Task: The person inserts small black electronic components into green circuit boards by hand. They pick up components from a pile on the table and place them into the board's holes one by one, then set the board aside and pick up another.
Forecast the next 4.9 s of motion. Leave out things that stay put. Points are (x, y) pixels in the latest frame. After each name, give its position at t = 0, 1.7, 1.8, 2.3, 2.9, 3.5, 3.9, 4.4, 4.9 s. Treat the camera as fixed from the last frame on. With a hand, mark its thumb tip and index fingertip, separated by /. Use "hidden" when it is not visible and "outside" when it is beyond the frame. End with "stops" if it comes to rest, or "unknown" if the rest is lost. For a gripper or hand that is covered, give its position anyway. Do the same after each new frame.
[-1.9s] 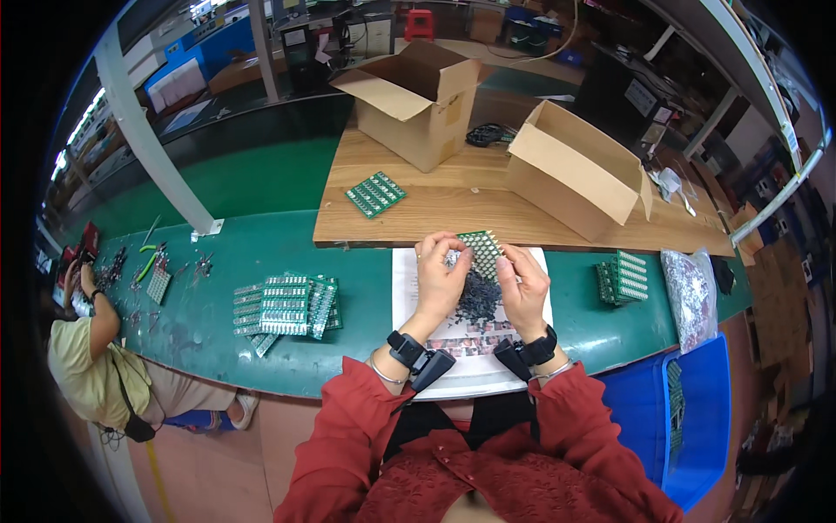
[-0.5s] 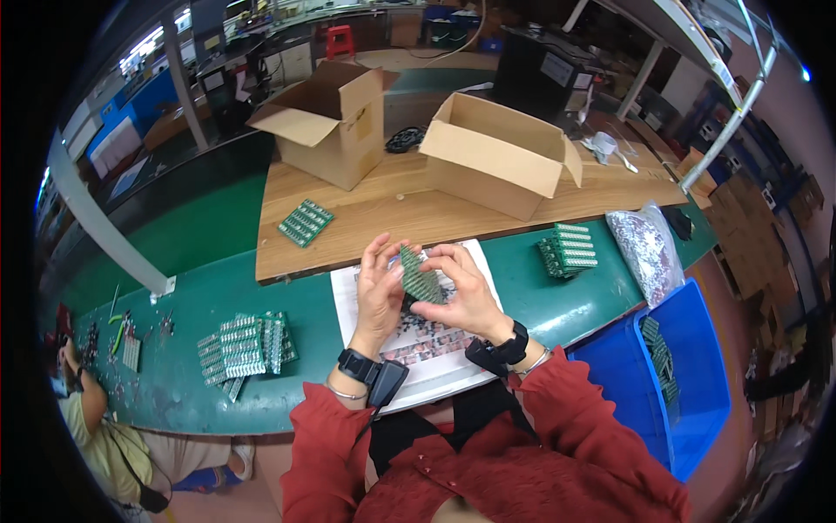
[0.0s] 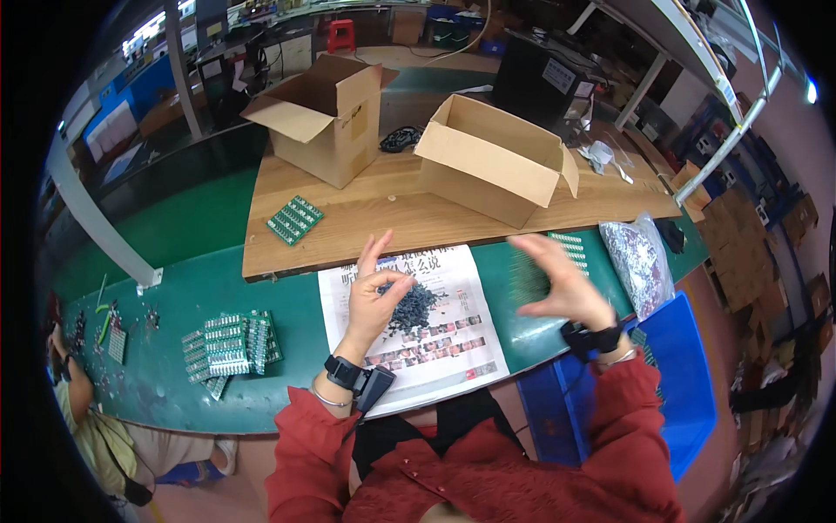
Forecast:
green circuit board: (528, 277) (571, 254) stops
green circuit board: (226, 344) (226, 344) (226, 344) (230, 337) (354, 287) (375, 281) (396, 290) (402, 296) (404, 298)
left hand: (410, 286)/(409, 266) (383, 272)/(387, 275) (387, 298)/(380, 276) (248, 343)/(198, 311) (350, 313)/(334, 247) (337, 270)/(361, 244) (362, 284)/(379, 256) (371, 288)/(389, 264) (372, 287)/(394, 267)
right hand: (525, 312)/(513, 240) (423, 283)/(413, 273) (429, 281)/(419, 270) (426, 280)/(418, 273) (406, 292)/(399, 256) (398, 281)/(391, 259) (401, 281)/(399, 259) (404, 274)/(405, 249) (408, 277)/(406, 251)

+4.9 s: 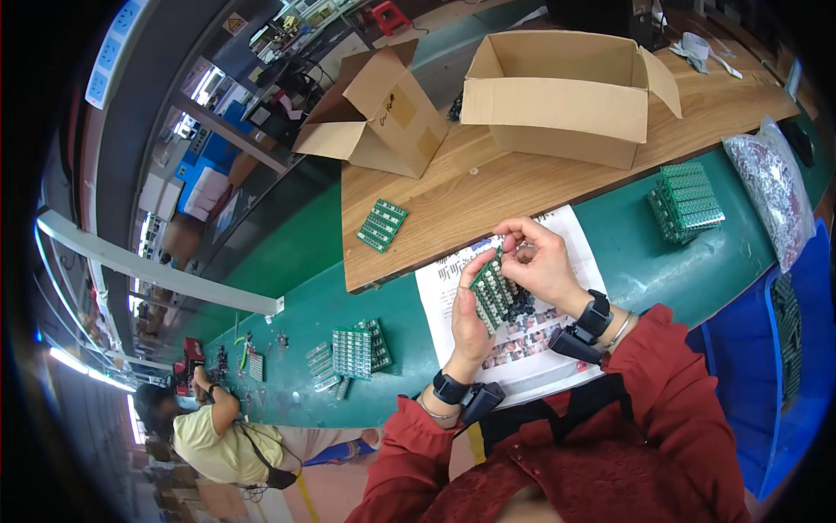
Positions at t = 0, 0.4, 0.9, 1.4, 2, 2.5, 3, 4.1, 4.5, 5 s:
green circuit board: (492, 293) (486, 295) (475, 287) (472, 284) (459, 280) (460, 279) (465, 282) (472, 285) (469, 283) (462, 279)
left hand: (454, 288)/(488, 252) (451, 288)/(478, 250) (439, 283)/(465, 247) (439, 285)/(462, 248) (413, 293)/(443, 246) (413, 293)/(444, 248) (415, 291)/(451, 245) (440, 296)/(458, 248) (429, 291)/(455, 249) (414, 286)/(448, 246)
right hand: (506, 259)/(497, 231) (504, 256)/(497, 230) (485, 278)/(476, 247) (488, 286)/(477, 254) (487, 284)/(476, 252) (485, 287)/(472, 252) (487, 276)/(479, 243) (482, 288)/(472, 258) (479, 295)/(467, 258) (475, 292)/(464, 255)

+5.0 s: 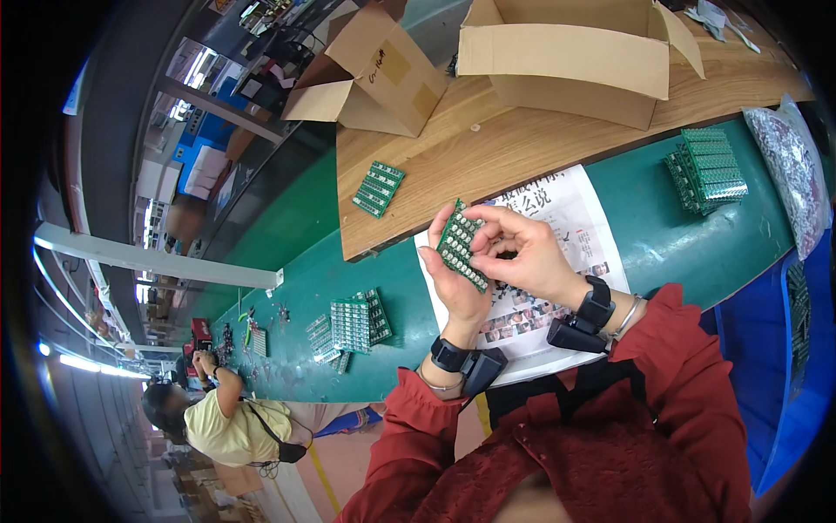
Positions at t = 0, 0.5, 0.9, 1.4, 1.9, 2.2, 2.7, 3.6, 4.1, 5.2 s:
green circuit board: (462, 246) (467, 246) (456, 244) (455, 245) (456, 243) (453, 242) (476, 200) (490, 255) (483, 255) (479, 256)
left hand: (410, 253)/(448, 209) (420, 253)/(455, 209) (400, 254)/(438, 208) (401, 255)/(439, 208) (411, 254)/(443, 208) (397, 253)/(433, 206) (395, 240)/(422, 197) (470, 276)/(479, 203) (455, 273)/(465, 204) (443, 272)/(465, 204)
right hand: (478, 259)/(465, 218) (480, 255)/(471, 216) (484, 263)/(468, 226) (484, 262)/(471, 233) (482, 263)/(469, 234) (489, 252)/(477, 224) (500, 215)/(500, 188) (504, 215)/(496, 188) (507, 215)/(496, 186) (497, 227)/(485, 196)

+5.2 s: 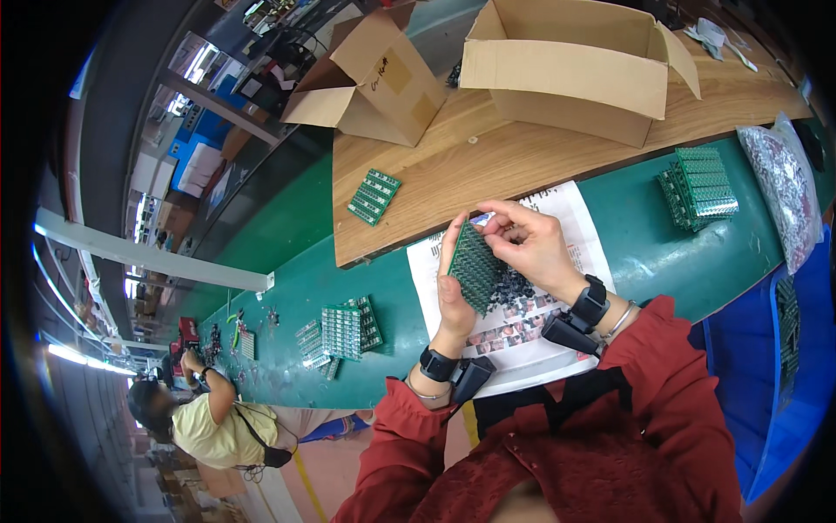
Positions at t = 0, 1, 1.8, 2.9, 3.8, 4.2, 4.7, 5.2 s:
left hand: (438, 282)/(461, 215) (408, 275)/(449, 214) unknown

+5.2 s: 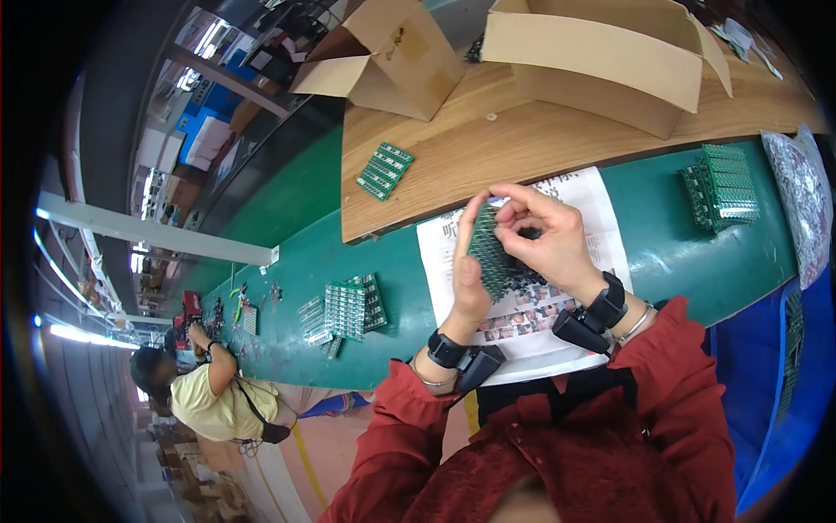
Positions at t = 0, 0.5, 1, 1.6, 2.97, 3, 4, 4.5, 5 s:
green circuit board: (487, 250) (496, 229) (488, 221) (485, 224) (473, 222) (474, 222) (481, 225) (488, 231) (503, 223)
left hand: (459, 260)/(477, 195) (493, 259)/(494, 193) (487, 248)/(484, 188) (477, 249)/(481, 187) (461, 250)/(470, 187) (460, 250)/(469, 187) (475, 249)/(477, 186) (487, 257)/(478, 194) (512, 251)/(490, 191)
right hand: (504, 230)/(494, 194) (533, 222)/(525, 190) (533, 223)/(523, 181) (536, 230)/(520, 185) (528, 232)/(514, 189) (528, 231)/(514, 189) (527, 228)/(517, 184) (532, 235)/(520, 203) (534, 226)/(531, 179)

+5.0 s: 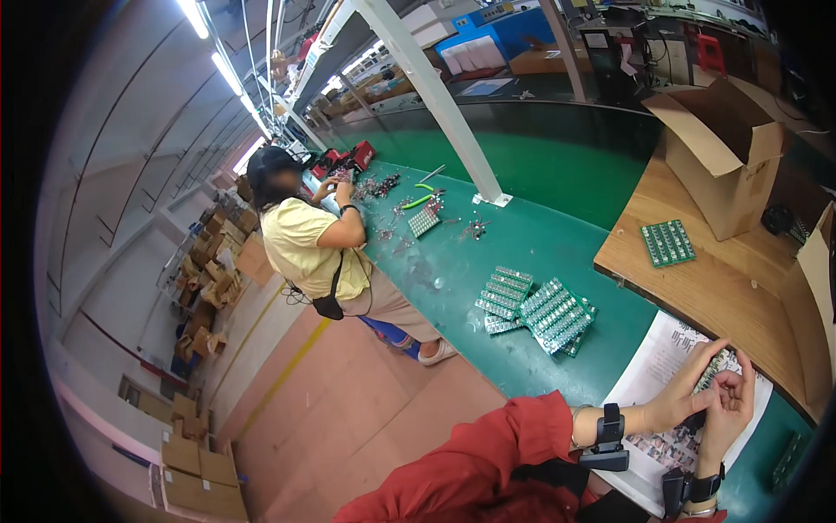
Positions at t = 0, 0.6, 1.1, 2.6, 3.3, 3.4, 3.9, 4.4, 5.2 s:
green circuit board: (716, 369) (710, 366) (711, 366) (693, 374) (697, 380) (699, 383) (696, 382) (693, 376) (691, 368)
left hand: (713, 395)/(721, 335) (710, 387)/(720, 334) (710, 392)/(720, 333) (682, 354)/(711, 330) (688, 377)/(714, 337) (689, 387)/(717, 340) (687, 381)/(710, 335) (681, 365)/(709, 329) (670, 348)/(707, 324)
right hand: (713, 384)/(740, 350) (711, 383)/(740, 348) (714, 383)/(742, 347) (712, 384)/(734, 357) (708, 382)/(738, 350) (708, 381)/(738, 349) (704, 383)/(731, 350) (692, 384)/(716, 347) (691, 384)/(712, 347)

